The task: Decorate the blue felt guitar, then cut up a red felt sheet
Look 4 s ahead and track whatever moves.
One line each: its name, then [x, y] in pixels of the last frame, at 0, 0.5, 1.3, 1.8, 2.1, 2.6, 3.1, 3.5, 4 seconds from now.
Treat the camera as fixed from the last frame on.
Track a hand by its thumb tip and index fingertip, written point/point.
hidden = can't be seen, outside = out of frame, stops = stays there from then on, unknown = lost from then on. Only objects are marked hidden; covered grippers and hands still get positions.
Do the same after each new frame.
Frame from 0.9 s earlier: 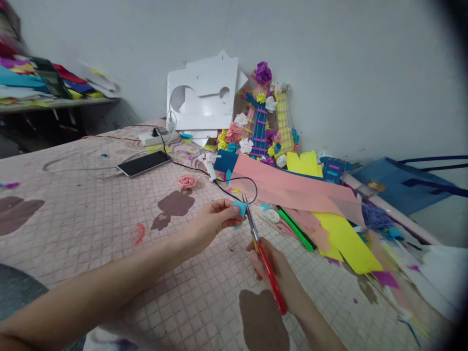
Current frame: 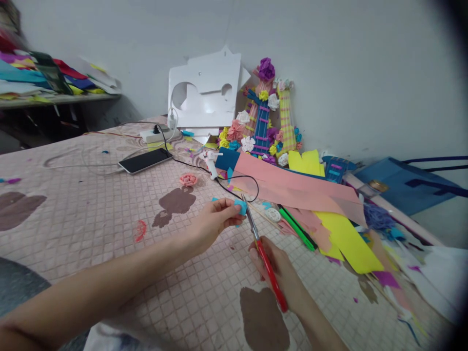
right hand: [248, 250]/[252, 257] [249, 250]/[255, 258] [252, 252]/[261, 261] [252, 254]/[263, 261] [255, 254]/[262, 262] [253, 255]/[264, 261] [252, 255]/[263, 263] [252, 256]/[262, 264] [253, 255]/[258, 269]

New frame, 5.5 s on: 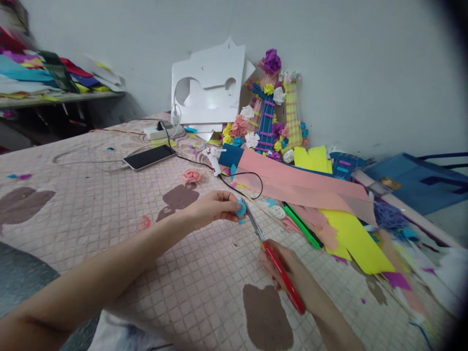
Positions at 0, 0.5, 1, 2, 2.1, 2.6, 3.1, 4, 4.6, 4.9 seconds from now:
red and yellow scissors: [264, 241] [264, 242] [264, 242] [280, 219] [277, 220] [280, 222] [274, 230] [262, 235] stops
small light blue felt piece: [242, 208] [242, 208] [242, 208] [254, 224] [255, 226] [257, 229] [248, 210] [243, 200] stops
left hand: [245, 208]/[236, 208] [246, 207]/[236, 208] [246, 208]/[236, 208] [258, 224]/[249, 226] [259, 227]/[249, 229] [252, 213]/[247, 216] [252, 209]/[242, 210] [247, 201]/[236, 204] stops
right hand: [257, 251]/[265, 266] [256, 254]/[265, 264] [254, 257]/[267, 265] [253, 233]/[263, 229] [252, 233]/[262, 230] [258, 237]/[265, 232] [265, 235]/[259, 240] [254, 243]/[258, 254] [253, 245]/[262, 257] [252, 248]/[263, 255]

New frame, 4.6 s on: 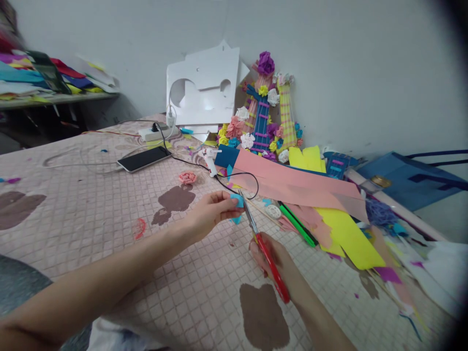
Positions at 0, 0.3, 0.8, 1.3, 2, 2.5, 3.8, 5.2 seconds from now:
red and yellow scissors: [257, 234] [257, 235] [260, 233] [264, 232] [271, 222] [272, 222] [275, 220] [270, 222]
small light blue felt piece: [238, 201] [238, 201] [233, 193] [206, 191] stops
small light blue felt piece: hidden hidden hidden hidden [241, 220] [251, 236] [252, 233] [247, 225]
left hand: [241, 202]/[232, 203] [241, 201]/[231, 203] [234, 192]/[224, 194] [206, 188]/[208, 185] [242, 218]/[234, 218] [254, 231]/[244, 233] [258, 237]/[245, 238] [253, 227]/[241, 228]
right hand: [249, 245]/[258, 256] [248, 248]/[259, 255] [250, 244]/[262, 253] [255, 239]/[265, 250] [257, 232]/[262, 237] [254, 238]/[261, 235] [256, 234]/[261, 234] [253, 236]/[257, 236]

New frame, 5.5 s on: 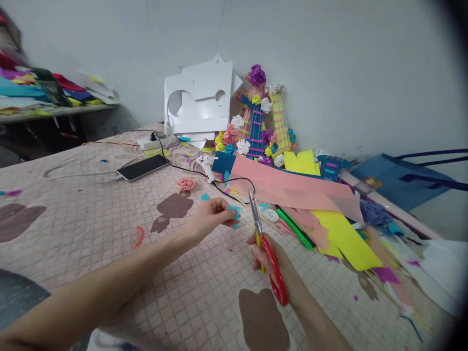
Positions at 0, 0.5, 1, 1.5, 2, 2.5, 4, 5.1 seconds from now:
red and yellow scissors: [260, 234] [252, 241] [252, 241] [253, 241] stops
right hand: [250, 246]/[250, 245] [242, 253]/[248, 259] [243, 251]/[250, 258] [243, 252]/[251, 259] [244, 254]/[253, 259] [245, 253]/[255, 260] [247, 255]/[252, 264] [247, 255]/[256, 263]

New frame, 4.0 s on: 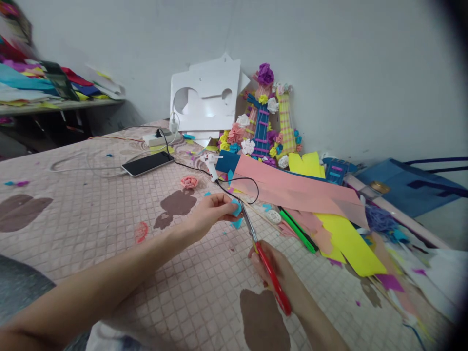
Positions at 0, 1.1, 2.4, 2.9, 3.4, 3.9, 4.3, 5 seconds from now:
red and yellow scissors: [257, 243] [258, 244] [260, 244] [274, 225] [280, 223] [256, 239] [253, 240] [251, 237]
small light blue felt piece: [238, 208] [238, 208] [238, 208] [246, 222] [253, 237] [237, 205] stops
left hand: [241, 205]/[232, 210] [241, 205]/[233, 209] [242, 208]/[232, 210] [250, 221]/[241, 225] [259, 241]/[249, 239] [243, 208]/[234, 210] stops
right hand: [250, 255]/[254, 265] [250, 255]/[259, 264] [250, 261]/[259, 267] [253, 242]/[259, 241] [258, 237]/[263, 234] [248, 250]/[248, 258] [243, 254]/[247, 258] [241, 251]/[247, 256]

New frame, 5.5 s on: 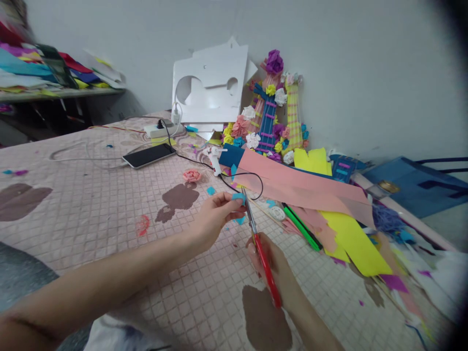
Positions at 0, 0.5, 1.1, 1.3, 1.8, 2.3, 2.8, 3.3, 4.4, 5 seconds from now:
red and yellow scissors: [255, 234] [255, 234] [255, 234] [257, 233] [284, 222] [285, 221] [283, 222] [286, 222] [258, 239] [258, 238]
small light blue felt piece: [239, 198] [239, 198] [239, 198] [239, 198] [255, 229] [258, 233] [254, 237] [257, 237] [242, 203] [242, 202]
left hand: [246, 201]/[239, 204] [245, 201]/[238, 204] [245, 201]/[238, 204] [245, 201]/[237, 203] [262, 234]/[251, 235] [254, 246]/[264, 222] [262, 241]/[253, 237] [266, 238]/[252, 238] [245, 200]/[234, 203] [245, 200]/[234, 202]
right hand: [245, 247]/[251, 253] [244, 245]/[250, 252] [244, 246]/[252, 255] [247, 243]/[252, 253] [258, 236]/[263, 233] [263, 239]/[266, 234] [266, 234]/[263, 237] [264, 235]/[268, 233] [248, 253]/[252, 255] [249, 248]/[255, 257]

